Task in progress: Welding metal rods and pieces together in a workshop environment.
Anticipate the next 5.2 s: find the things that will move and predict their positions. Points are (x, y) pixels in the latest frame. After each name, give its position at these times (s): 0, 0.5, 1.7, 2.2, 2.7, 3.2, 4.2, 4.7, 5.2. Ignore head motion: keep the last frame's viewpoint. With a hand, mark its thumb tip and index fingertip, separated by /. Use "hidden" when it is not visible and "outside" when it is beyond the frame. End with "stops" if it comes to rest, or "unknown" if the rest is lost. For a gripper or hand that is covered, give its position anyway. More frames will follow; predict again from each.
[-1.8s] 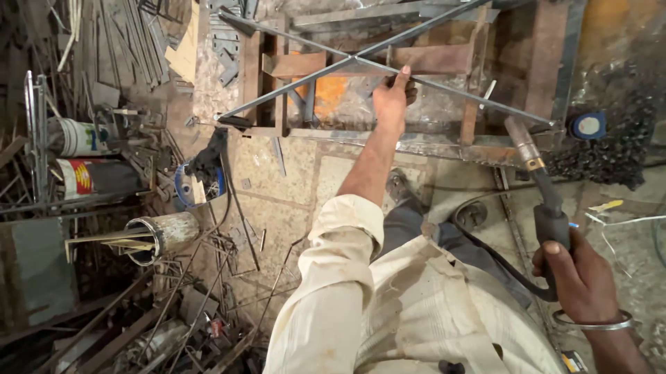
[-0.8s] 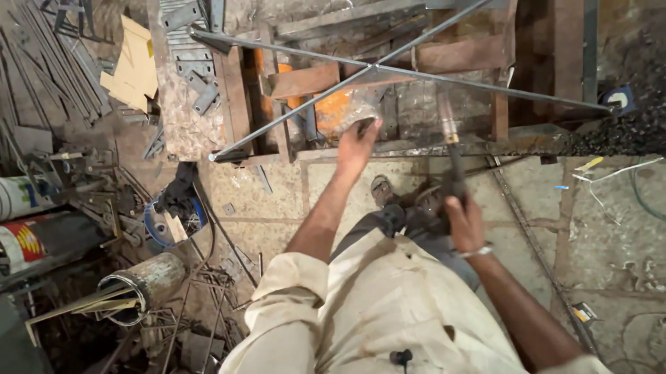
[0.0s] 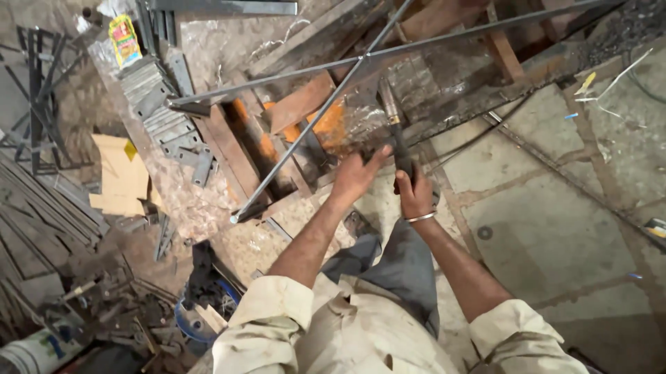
MIG welding torch with black handle: (402, 151) (390, 132) (388, 133) (387, 131) (390, 127) (386, 128) (390, 131) (388, 128) (384, 130)
left hand: (388, 148)/(373, 158) (388, 149)/(375, 165) (382, 147)/(377, 161) (382, 146)/(376, 164) (385, 147)/(378, 158) (384, 146)/(376, 162) (385, 150)/(379, 166) (381, 153)/(361, 173) (375, 151)/(360, 171)
right hand: (398, 170)/(399, 168) (389, 157)/(390, 153) (382, 156)/(391, 145) (385, 154)/(394, 136) (387, 154)/(388, 148) (385, 154)/(386, 154) (386, 158)/(385, 148) (385, 155)/(384, 152) (381, 153)/(382, 153)

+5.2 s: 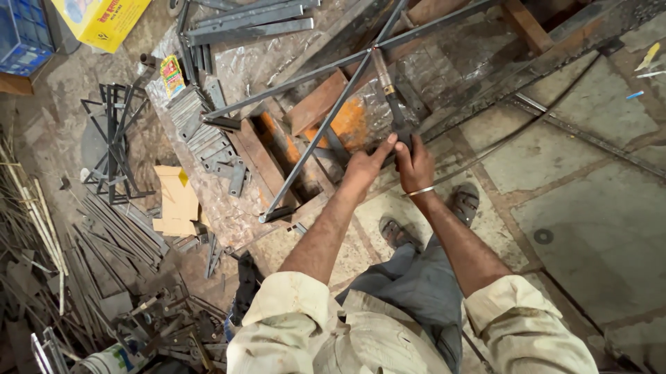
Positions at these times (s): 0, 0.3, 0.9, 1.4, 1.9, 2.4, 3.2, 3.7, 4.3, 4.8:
left hand: (392, 140)/(380, 164) (392, 140)/(390, 149) (390, 141)/(385, 149) (390, 144)/(390, 157) (390, 141)/(385, 153) (391, 141)/(392, 142) (391, 142)/(392, 159) (391, 143)/(389, 163) stops
right hand: (397, 141)/(400, 142) (397, 143)/(401, 135) (398, 143)/(404, 125) (397, 141)/(398, 138) (398, 144)/(402, 135) (397, 144)/(402, 134) (397, 144)/(398, 141) stops

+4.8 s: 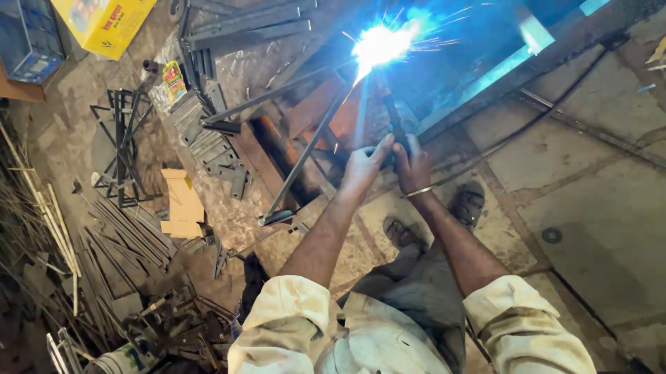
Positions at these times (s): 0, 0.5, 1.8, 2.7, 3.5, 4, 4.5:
MIG welding torch with black handle: (394, 121) (395, 121) (395, 121) (649, 160) hidden hidden outside
left hand: (389, 139)/(388, 160) (389, 138)/(388, 153) (389, 140)/(391, 155) (402, 141)/(386, 146) (444, 91)/(432, 84) (401, 90)/(390, 99) outside
right hand: (395, 142)/(398, 138) (396, 142)/(395, 140) (395, 143)/(396, 142) (647, 180)/(621, 168) unknown

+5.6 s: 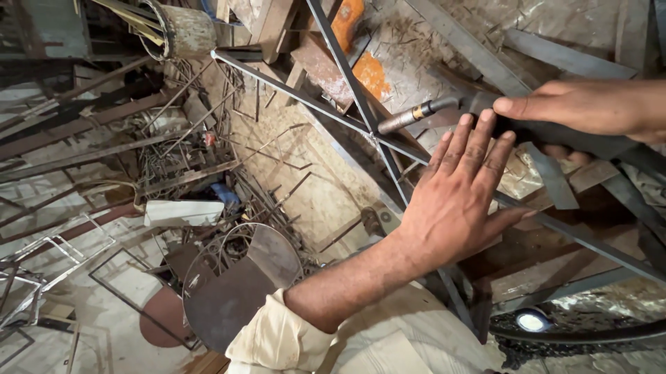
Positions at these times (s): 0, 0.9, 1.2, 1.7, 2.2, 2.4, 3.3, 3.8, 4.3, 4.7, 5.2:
right hand: (502, 113)/(535, 146) (500, 113)/(537, 143) (498, 110)/(529, 141) (483, 113)/(525, 149) (499, 109)/(533, 139) (498, 109)/(532, 141) (488, 106)/(528, 142) (489, 107)/(531, 146) (494, 107)/(538, 144) (483, 102)/(523, 145) (489, 113)/(536, 156)

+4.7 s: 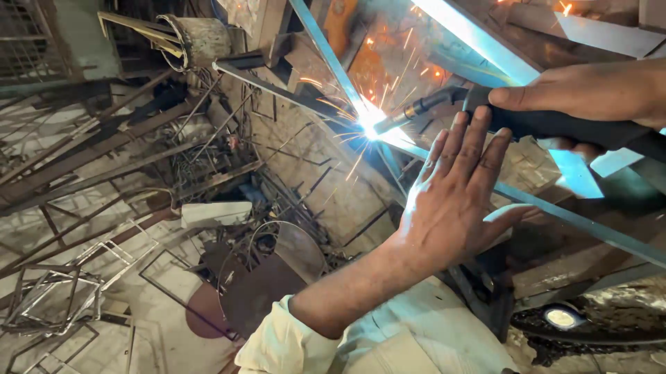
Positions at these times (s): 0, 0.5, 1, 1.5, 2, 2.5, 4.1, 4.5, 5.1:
MIG welding torch with black handle: (492, 108) (495, 112) (492, 117) (493, 119) (493, 120) (497, 121) hidden outside (438, 258)
left hand: (525, 215)/(501, 130) (531, 217)/(502, 133) (529, 218)/(499, 136) (533, 220)/(500, 138) (533, 224)/(500, 141) (537, 226)/(506, 143) (487, 285)/(498, 215) (417, 257)/(435, 219) (412, 218)/(461, 197)
right hand: (485, 102)/(532, 146) (492, 113)/(545, 158) (490, 118)/(532, 162) (496, 123)/(534, 167) (496, 124)/(535, 168) (495, 123)/(546, 170) unknown

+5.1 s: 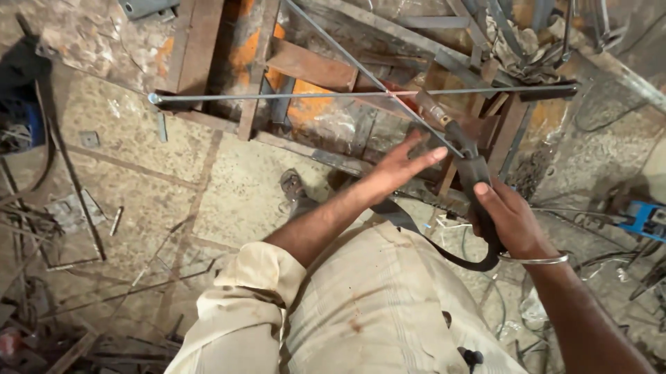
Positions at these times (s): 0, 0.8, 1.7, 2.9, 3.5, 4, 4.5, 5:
MIG welding torch with black handle: (470, 168) (442, 140) (442, 135) (442, 134) (442, 136) (443, 137) (446, 140) (438, 138)
left hand: (438, 155)/(423, 135) (438, 147)/(433, 132) (434, 136)/(439, 126) (435, 136)/(441, 128) (437, 137)/(438, 121) (436, 139)/(431, 122) (443, 142)/(448, 136) (434, 139)/(442, 133)
right hand: (480, 186)/(469, 196) (451, 160)/(446, 170) (449, 149)/(437, 156) (452, 147)/(441, 153) (453, 150)/(446, 164) (454, 153)/(442, 158) (459, 157)/(450, 169) (452, 155)/(442, 167)

